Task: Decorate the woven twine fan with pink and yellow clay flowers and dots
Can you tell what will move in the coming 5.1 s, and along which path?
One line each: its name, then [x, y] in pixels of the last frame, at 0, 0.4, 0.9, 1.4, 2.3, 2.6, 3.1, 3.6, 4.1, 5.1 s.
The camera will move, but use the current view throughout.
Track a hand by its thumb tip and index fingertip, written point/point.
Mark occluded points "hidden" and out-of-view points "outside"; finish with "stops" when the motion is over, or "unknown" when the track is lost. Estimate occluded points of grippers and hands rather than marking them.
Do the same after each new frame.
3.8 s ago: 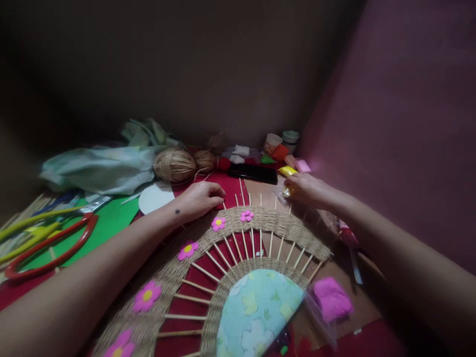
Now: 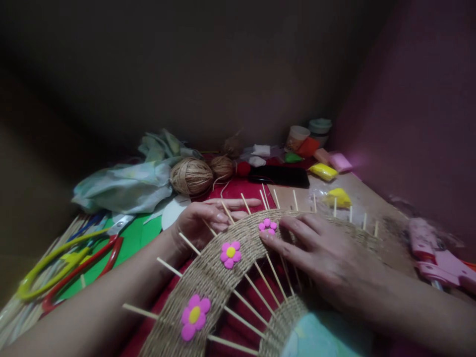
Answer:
right hand: [296, 255]/[262, 234] [300, 254]/[266, 238] [299, 244]/[270, 227] [295, 241]/[270, 225] [303, 244]/[276, 226] [303, 246]/[276, 229] [300, 257]/[272, 233] [298, 245]/[273, 225] stops

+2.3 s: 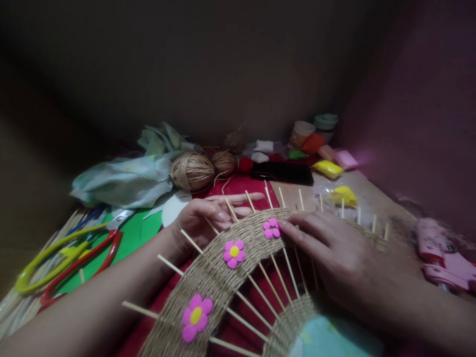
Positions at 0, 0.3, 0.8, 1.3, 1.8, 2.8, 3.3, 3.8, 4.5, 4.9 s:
woven twine fan with pink flowers: [279, 303] [280, 303] [280, 304] [280, 304] [280, 304] [279, 302] [285, 293] [269, 319] stops
yellow clay in open clear bag: [343, 196] [343, 196] [343, 196] [343, 196] [343, 196] [343, 196] [343, 196] [340, 174] [378, 281] [374, 294]
left hand: [223, 221]/[262, 195] [222, 222]/[261, 195] [223, 222]/[263, 196] [222, 221]/[261, 194] [225, 221]/[260, 195] [225, 221]/[262, 196] [237, 207]/[249, 195] [247, 192]/[247, 180] [349, 275]/[333, 267] [327, 274]/[322, 254]
right hand: [308, 244]/[280, 224] [308, 246]/[279, 227] [305, 257]/[276, 232] [302, 244]/[276, 223] [299, 244]/[270, 224] [301, 242]/[273, 223] [350, 196]/[336, 184] [335, 183]/[336, 187] [402, 286]/[366, 283] [385, 292]/[362, 286]

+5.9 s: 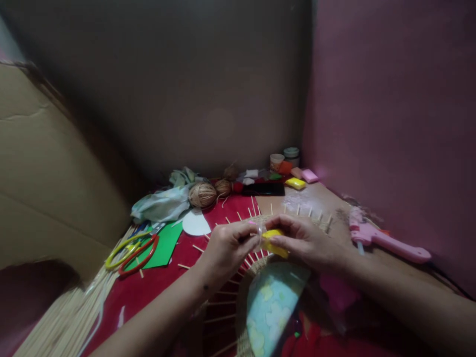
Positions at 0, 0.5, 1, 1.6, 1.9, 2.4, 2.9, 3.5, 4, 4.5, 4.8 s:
yellow clay in open clear bag: [274, 242] [277, 244] [277, 243] [277, 271] [277, 272] [276, 273] [276, 274] [277, 252] [276, 244] [275, 245] [275, 250]
left hand: [261, 239]/[266, 237] [261, 243]/[267, 241] [243, 220]/[236, 230] [249, 227]/[250, 217] [242, 219]/[243, 226] [246, 223]/[246, 216] [241, 216]/[245, 213] [242, 222]/[241, 223] [259, 240]/[259, 244] [256, 244]/[260, 249] [261, 250]/[260, 263]
right hand: [269, 239]/[262, 232] [270, 243]/[256, 227] [272, 241]/[261, 230] [276, 272]/[258, 262] [278, 273]/[258, 265] [279, 275]/[258, 268] [280, 276]/[258, 267] [272, 248]/[259, 238] [273, 239]/[262, 229] [272, 241]/[262, 232] [271, 245]/[259, 237]

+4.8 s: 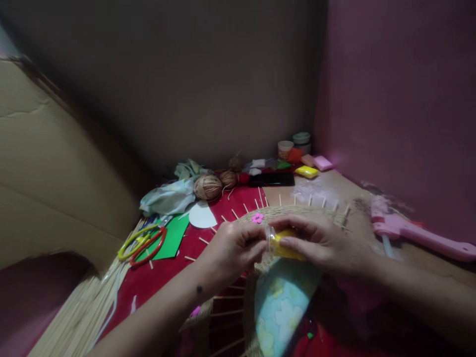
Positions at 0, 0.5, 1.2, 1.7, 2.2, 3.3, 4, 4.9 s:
woven twine fan with pink flowers: [253, 266] [253, 266] [253, 266] [253, 266] [253, 266] [253, 266] [253, 266] [263, 268]
yellow clay in open clear bag: [284, 245] [283, 248] [281, 260] [286, 250] [294, 228] hidden hidden [347, 252]
small yellow clay dot: hidden [245, 219] hidden hidden [247, 217] hidden hidden [256, 204]
left hand: [268, 244]/[267, 258] [244, 218]/[245, 223] [250, 224]/[256, 230] [251, 221]/[252, 219] [252, 223]/[255, 214] [255, 227]/[258, 228] [270, 236]/[275, 224] [244, 209]/[247, 200]
right hand: [279, 239]/[266, 231] [282, 243]/[267, 236] [283, 260]/[265, 253] [283, 249]/[269, 243] [289, 225]/[275, 213] unknown

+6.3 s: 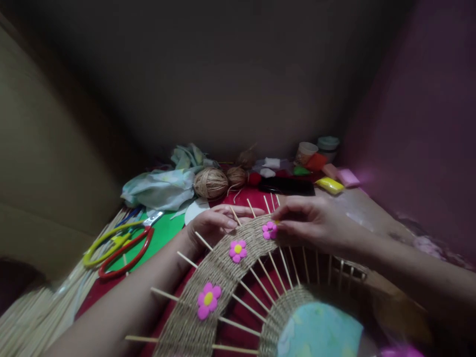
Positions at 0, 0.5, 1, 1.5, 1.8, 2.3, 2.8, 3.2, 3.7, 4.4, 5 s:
right hand: [276, 225]/[273, 226] [275, 232]/[270, 231] [274, 230]/[268, 236] [288, 241]/[267, 236] [286, 241]/[269, 237] [288, 240]/[270, 235] [290, 242]/[271, 239] [284, 237]/[267, 236] [293, 234]/[275, 231] [295, 247]/[271, 243] [314, 228]/[292, 221]

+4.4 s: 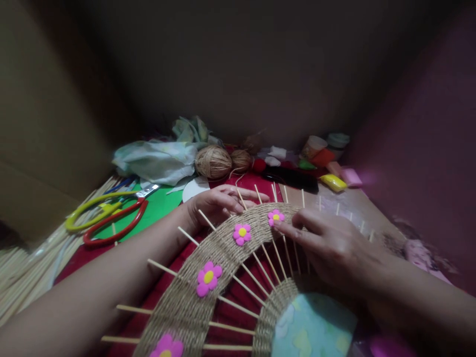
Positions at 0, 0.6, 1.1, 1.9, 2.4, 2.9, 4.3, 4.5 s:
left hand: [240, 212]/[269, 199] [240, 212]/[268, 200] [240, 213]/[269, 199] [239, 212]/[268, 197] [238, 211]/[268, 190] stops
right hand: [301, 235]/[275, 228] [323, 218]/[299, 209] [299, 239]/[272, 217] [332, 214]/[316, 207] [321, 228]/[295, 212] [301, 236]/[279, 216] [314, 230]/[303, 212] [314, 229]/[300, 212]

